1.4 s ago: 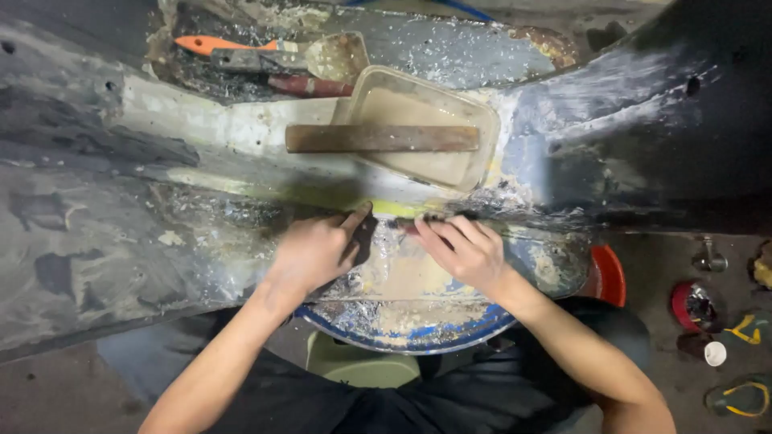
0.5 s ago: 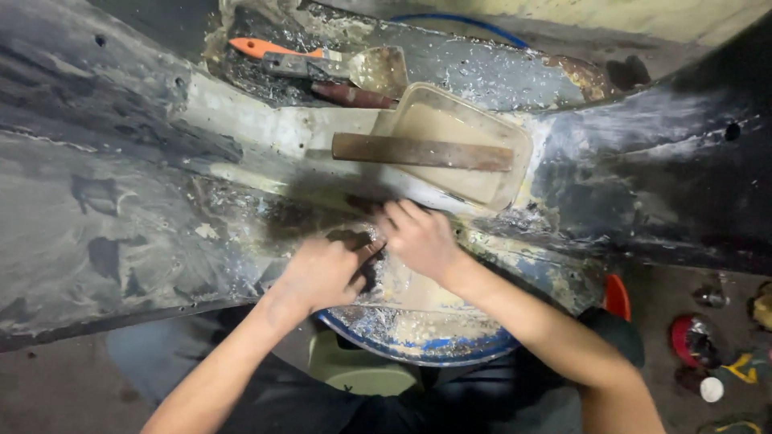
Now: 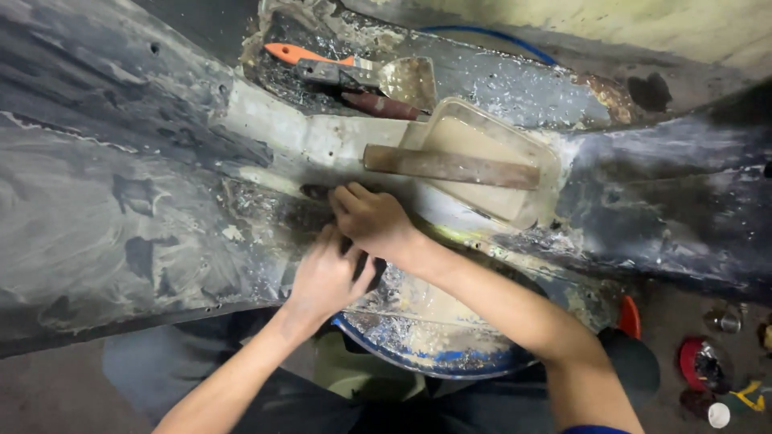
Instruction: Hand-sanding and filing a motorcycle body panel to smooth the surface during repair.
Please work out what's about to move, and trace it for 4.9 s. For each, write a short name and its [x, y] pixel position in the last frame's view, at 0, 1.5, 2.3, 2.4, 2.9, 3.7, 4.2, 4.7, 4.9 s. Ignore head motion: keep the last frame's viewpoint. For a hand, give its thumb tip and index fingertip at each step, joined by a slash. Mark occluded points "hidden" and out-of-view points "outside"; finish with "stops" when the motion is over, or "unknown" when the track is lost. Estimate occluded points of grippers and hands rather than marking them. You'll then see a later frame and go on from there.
maroon sandpaper-wrapped file: [338, 198] [480, 250] [447, 304] [443, 309] [463, 293] [443, 323] [451, 316] [474, 280] [481, 284]
maroon folded sandpaper roll: hidden [383, 252] hidden hidden hidden hidden hidden [391, 265] [382, 264]
left hand: [370, 259]/[361, 246] [442, 320]/[459, 284] [410, 258]/[411, 243] [410, 259]/[411, 244] [408, 258]/[412, 243] [409, 259]/[409, 245] [408, 258]/[412, 243] [448, 291]/[443, 284] [438, 285]/[430, 277]
right hand: [338, 206]/[343, 208] [479, 249]/[474, 249] [438, 307]/[441, 311] [439, 310]/[442, 315] [450, 290]/[458, 299] [433, 325]/[436, 323] [436, 313]/[440, 317] [462, 286]/[466, 287] [472, 288]/[471, 284]

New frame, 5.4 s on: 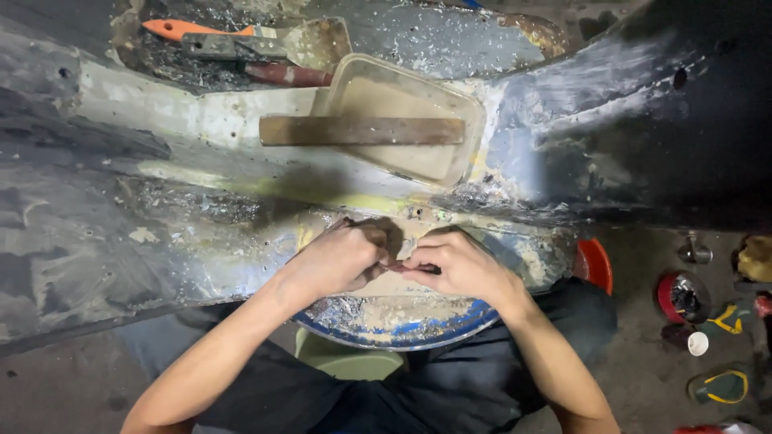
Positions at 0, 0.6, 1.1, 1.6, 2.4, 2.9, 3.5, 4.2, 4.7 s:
maroon sandpaper-wrapped file: [416, 268] [423, 248] [425, 254] [414, 245] [408, 279] [413, 264] [403, 274] [397, 278] [400, 253]
left hand: [386, 268]/[378, 267] [395, 254]/[388, 253] [395, 252]/[387, 254] [384, 248]/[379, 248] [385, 280]/[383, 279] [381, 268]/[374, 268] [384, 276]/[380, 272] [385, 289]/[379, 283] [384, 259]/[374, 257]
right hand: [404, 275]/[412, 273] [407, 248]/[418, 248] [407, 251]/[422, 254] [410, 250]/[412, 240] [396, 277]/[404, 283] [399, 265]/[407, 271] [394, 273]/[401, 277] [381, 277]/[385, 275] [383, 254]/[386, 251]

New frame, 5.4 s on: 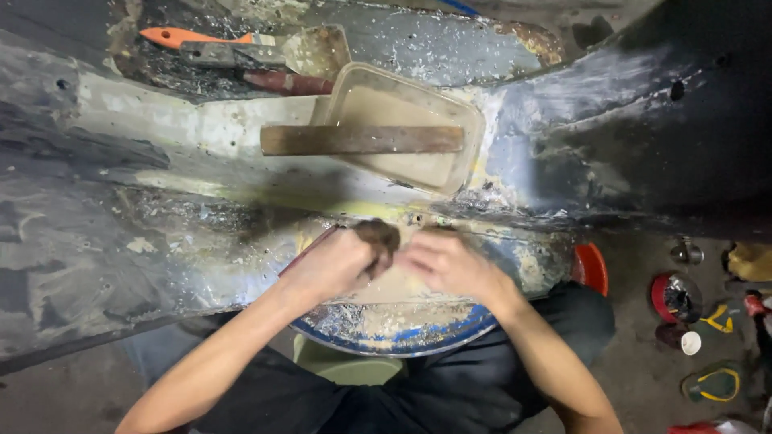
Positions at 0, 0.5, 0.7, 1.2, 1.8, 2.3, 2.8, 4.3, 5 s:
maroon sandpaper-wrapped file: [413, 259] [409, 263] [409, 260] [428, 254] [437, 242] [408, 258] [417, 258] [422, 255] [415, 237]
left hand: [393, 267]/[381, 275] [390, 281]/[386, 277] [386, 273]/[382, 272] [376, 297]/[404, 263] [390, 258]/[405, 254] [396, 268]/[387, 260] [397, 259]/[396, 250] [380, 262]/[400, 248] [369, 235]/[372, 218]
right hand: [399, 262]/[406, 266] [390, 268]/[397, 269] [395, 265]/[397, 266] [437, 245]/[433, 234] [437, 244]/[436, 234] [412, 257]/[418, 263] [419, 260]/[417, 262] [458, 253]/[454, 246] [449, 248]/[449, 239]

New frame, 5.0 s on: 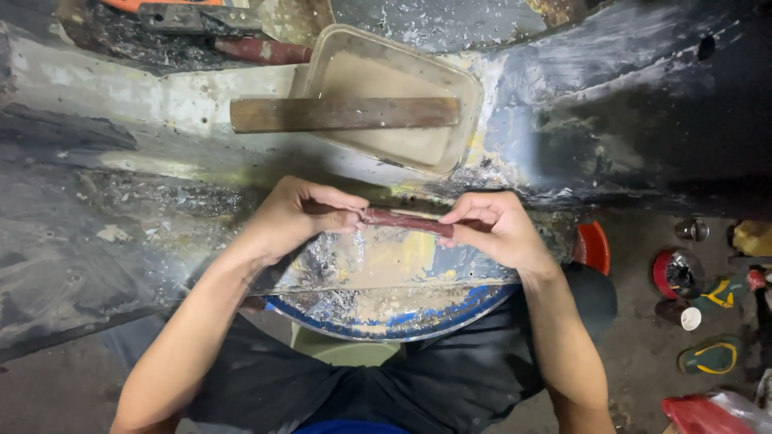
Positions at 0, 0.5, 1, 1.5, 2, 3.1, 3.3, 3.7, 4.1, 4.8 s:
maroon sandpaper-wrapped file: [407, 222] [404, 237] [403, 235] [401, 232] [400, 236] [398, 254] [400, 248] [396, 244] [402, 231] [396, 253]
left hand: [357, 220]/[359, 201] [374, 241]/[378, 210] [380, 238]/[374, 227] [353, 235]/[370, 232] [369, 232]/[369, 230] [347, 203]/[351, 199] [347, 203]/[351, 199] [346, 211]/[348, 204] [351, 213]/[348, 209] [361, 208]/[353, 199]
right hand: [443, 232]/[442, 223] [439, 245]/[434, 233] [400, 249]/[388, 228] [385, 235]/[380, 220] [385, 236]/[378, 227] [372, 245]/[380, 251] [370, 243]/[384, 254] [370, 236]/[381, 245] [372, 227]/[389, 232] [366, 255]/[388, 255]

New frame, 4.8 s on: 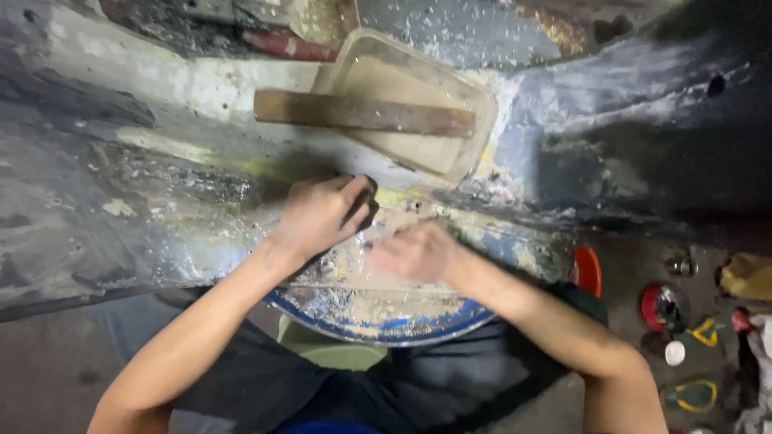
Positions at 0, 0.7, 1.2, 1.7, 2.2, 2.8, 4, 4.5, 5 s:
maroon sandpaper-wrapped file: [398, 254] [385, 279] [412, 226] [396, 264] [384, 279] [412, 229] [412, 227] [382, 278] [381, 278]
right hand: [369, 253]/[390, 255] [349, 279]/[371, 282] [381, 223]/[402, 238] [371, 254]/[394, 267] [351, 281]/[369, 284] [382, 226]/[398, 239] [376, 224]/[389, 233] [349, 281]/[369, 285] [345, 279]/[368, 285]

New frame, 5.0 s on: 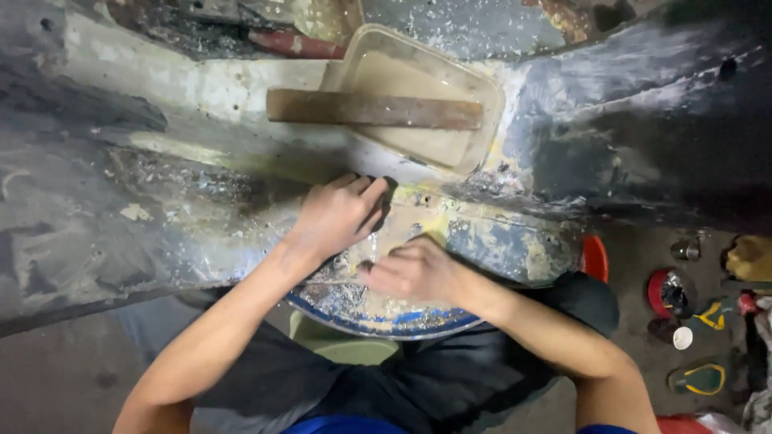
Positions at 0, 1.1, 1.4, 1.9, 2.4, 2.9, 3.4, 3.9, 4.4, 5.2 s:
maroon sandpaper-wrapped file: [394, 274] [403, 263] [420, 226] [422, 232] [417, 263] [398, 279] [400, 271] [428, 231] [425, 229] [432, 216]
right hand: [360, 275]/[382, 280] [382, 234]/[399, 241] [390, 223]/[413, 235] [392, 232]/[410, 244] [387, 261]/[402, 273] [367, 284]/[384, 285] [361, 271]/[386, 274] [399, 224]/[422, 242] [365, 279]/[383, 279] [403, 215]/[424, 228]

